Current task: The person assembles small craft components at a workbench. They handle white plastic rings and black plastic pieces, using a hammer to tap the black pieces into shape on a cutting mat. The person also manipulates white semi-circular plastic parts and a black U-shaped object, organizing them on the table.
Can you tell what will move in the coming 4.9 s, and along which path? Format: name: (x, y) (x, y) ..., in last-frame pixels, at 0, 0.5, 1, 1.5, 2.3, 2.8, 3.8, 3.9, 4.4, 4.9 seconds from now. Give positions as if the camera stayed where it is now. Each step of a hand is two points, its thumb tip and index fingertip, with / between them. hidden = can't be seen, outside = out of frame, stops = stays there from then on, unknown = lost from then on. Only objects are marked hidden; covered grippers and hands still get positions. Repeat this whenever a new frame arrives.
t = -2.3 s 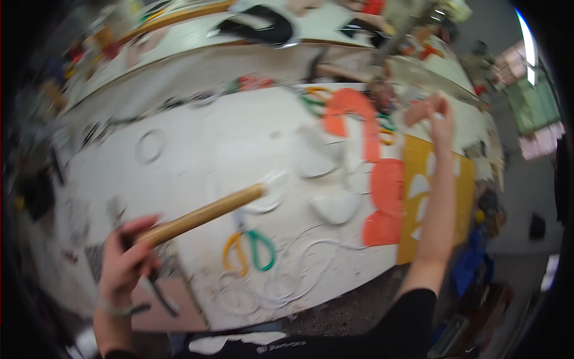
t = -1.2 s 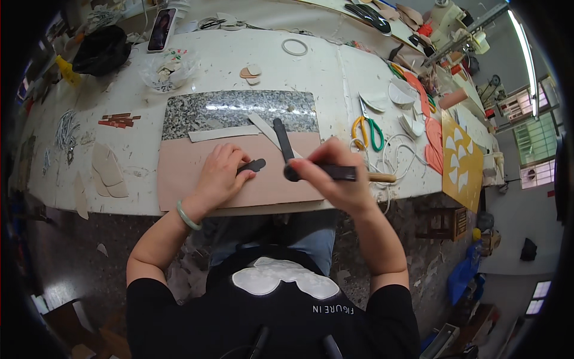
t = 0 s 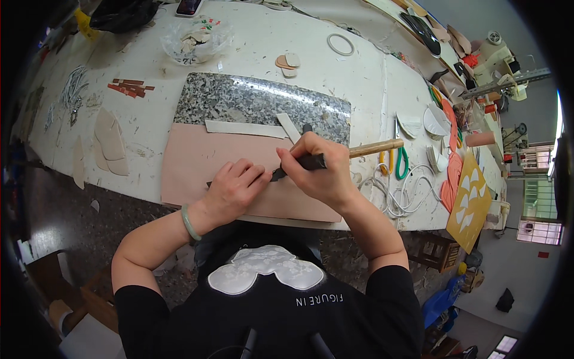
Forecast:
hammer with wooden handle: (336, 156) (337, 160) (335, 160) (325, 157) (313, 154) (307, 153) (300, 149) (299, 150) (291, 149) (275, 152)
black strip with rounded end: (247, 180) (253, 175) (251, 179) (247, 180) (244, 180) (237, 181) (231, 183) (230, 181) (224, 183) (219, 185)
left hand: (255, 188)/(269, 171) (267, 181)/(265, 173) (266, 181)/(265, 176) (261, 182)/(263, 176) (254, 181)/(255, 173) (248, 181)/(248, 176) (241, 183)/(240, 177) (237, 184)/(237, 177) (232, 185)/(232, 176) (226, 185)/(224, 179)
right hand: (281, 151)/(293, 157) (284, 163)/(298, 165) (283, 161)/(297, 165) (278, 155)/(291, 162) (264, 159)/(279, 162) (258, 160)/(274, 164) (252, 161)/(267, 163) (251, 160)/(266, 163) (245, 160)/(260, 162) (232, 162)/(246, 163)

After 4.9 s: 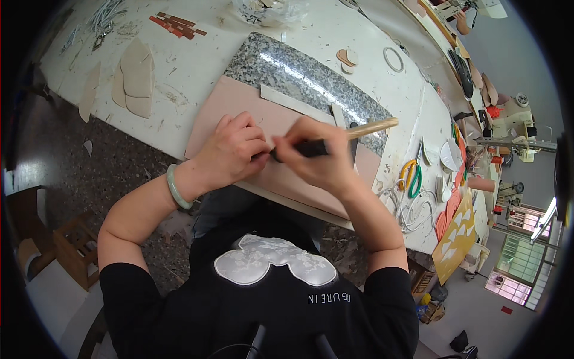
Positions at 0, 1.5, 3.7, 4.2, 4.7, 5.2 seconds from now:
hammer with wooden handle: (334, 141) (311, 131) (334, 136) (321, 130) (346, 150) (418, 217)
black strip with rounded end: (256, 157) (236, 157) (263, 154) (261, 156) (270, 155) (259, 116)
left hand: (261, 158)/(262, 152) (242, 159)/(242, 155) (254, 157)/(255, 147) (224, 141)/(233, 135) (255, 158)/(248, 149) (332, 139)/(323, 123)
right hand: (286, 137)/(300, 143) (254, 137)/(271, 143) (276, 142)/(291, 148) (266, 138)/(281, 145) (296, 143)/(308, 152) (409, 195)/(412, 206)

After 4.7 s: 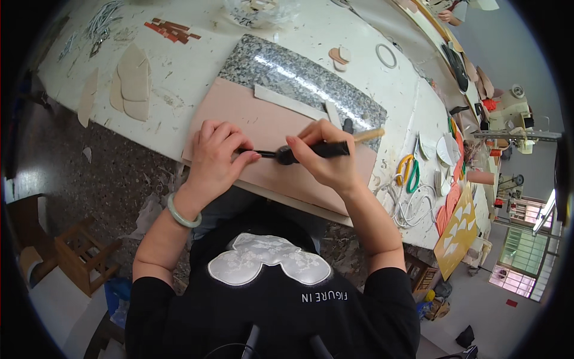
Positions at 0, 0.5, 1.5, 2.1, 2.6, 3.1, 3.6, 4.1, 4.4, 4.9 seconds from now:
hammer with wooden handle: (341, 145) (417, 211) (409, 206) (372, 172) (380, 168) (373, 170) (377, 180) (373, 173) (372, 173) (378, 173)
black strip with rounded end: (265, 153) (248, 114) stops
black strip with rounded end: (348, 127) (348, 127) (351, 141) (287, 161) (286, 164) (296, 172) (292, 168) stops
left hand: (251, 157)/(244, 148) (327, 136)/(318, 120) (345, 150)/(344, 145) (298, 173)/(312, 163) (285, 178)/(311, 166) (294, 178)/(307, 168) (304, 175)/(305, 170) (303, 174)/(305, 170) (300, 174)/(303, 169) (298, 172)/(304, 166)
right hand: (291, 140)/(303, 148) (407, 189)/(410, 200) (392, 186)/(396, 195) (329, 161)/(337, 168) (334, 152)/(344, 161) (327, 155)/(337, 164) (332, 170)/(343, 179) (326, 166)/(337, 176) (325, 166)/(336, 173) (329, 162)/(341, 172)

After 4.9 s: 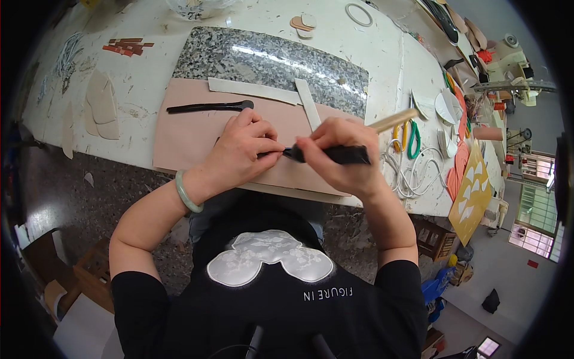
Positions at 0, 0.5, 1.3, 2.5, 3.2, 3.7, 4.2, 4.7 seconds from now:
hammer with wooden handle: (361, 142) (345, 133) (335, 127) (293, 124) (280, 118) (260, 117) (253, 123) (330, 126)
black strip with rounded end: (261, 154) (256, 156) (246, 156) (236, 156) (227, 156) (220, 158) (233, 153) (246, 148)
left hand: (274, 156)/(279, 147) (268, 156)/(270, 149) (256, 156)/(258, 149) (229, 158)/(227, 154) (214, 166)/(213, 158) (211, 166)/(208, 160) (178, 146)/(179, 132) (225, 157)/(220, 151)
right hand: (300, 139)/(315, 148) (287, 135)/(304, 141) (275, 135)/(292, 138) (237, 140)/(258, 142) (224, 140)/(239, 144) (208, 143)/(224, 144) (203, 146)/(220, 150) (262, 121)/(281, 130)

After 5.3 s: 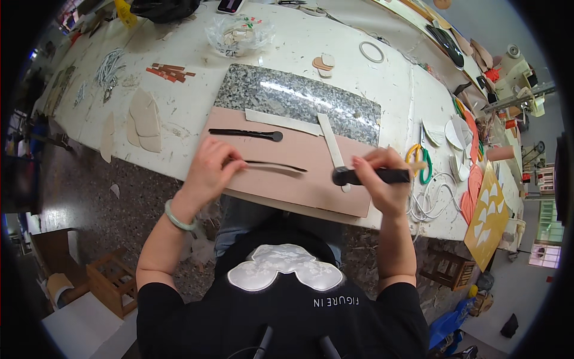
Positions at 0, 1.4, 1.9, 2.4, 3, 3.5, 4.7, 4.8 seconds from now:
hammer with wooden handle: (386, 175) (372, 164) (368, 167) (371, 175) (357, 162) (350, 160) (305, 147) (306, 145)
black strip with rounded end: (269, 165) (245, 135) stops
white and silver strip: (283, 121) (285, 177) (296, 180) (282, 180) (271, 172) (273, 177) (248, 175) (247, 175)
left hand: (239, 164)/(234, 158) (301, 183)/(311, 174) (299, 188)/(307, 179) (303, 185)/(304, 181) (295, 184)/(298, 178) (284, 181)/(287, 176) (245, 184)/(245, 178) (242, 184)/(242, 178)
right hand: (354, 161)/(365, 170) (324, 161)/(337, 166) (319, 163)/(330, 169) (322, 175)/(333, 182) (313, 168)/(325, 174) (303, 163)/(315, 168) (254, 163)/(267, 164) (251, 163)/(265, 164)

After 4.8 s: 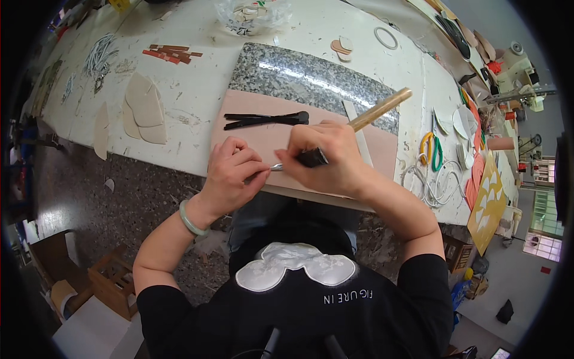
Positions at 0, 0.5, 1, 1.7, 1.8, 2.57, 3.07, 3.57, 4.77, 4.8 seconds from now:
hammer with wooden handle: (341, 135) (323, 129) (299, 132) (390, 152) (416, 164) (434, 189) (418, 170) (413, 168) stops
white and silver strip: (275, 167) (260, 171) (246, 176) (287, 153) (276, 127) (254, 127) stops
white and silver strip: (360, 136) (360, 136) (360, 136) (360, 136) (360, 136) (361, 144) (341, 175) (335, 173) (330, 169) (329, 169)
left hand: (263, 175)/(264, 169) (246, 178)/(245, 173) (218, 174)/(218, 168) (247, 160)/(239, 153) (236, 140)/(229, 132) (363, 162)/(369, 157) (343, 175)/(351, 166) (335, 183)/(358, 175) (344, 179)/(348, 172) (342, 179)/(346, 172)
right hand: (279, 153)/(296, 155) (263, 153)/(278, 154) (242, 160)/(259, 161) (349, 143)/(360, 153) (387, 148)/(396, 159) (420, 170)/(424, 182) (380, 161)/(387, 169) (375, 160)/(383, 167) (369, 165)/(379, 173) (369, 165)/(380, 173)

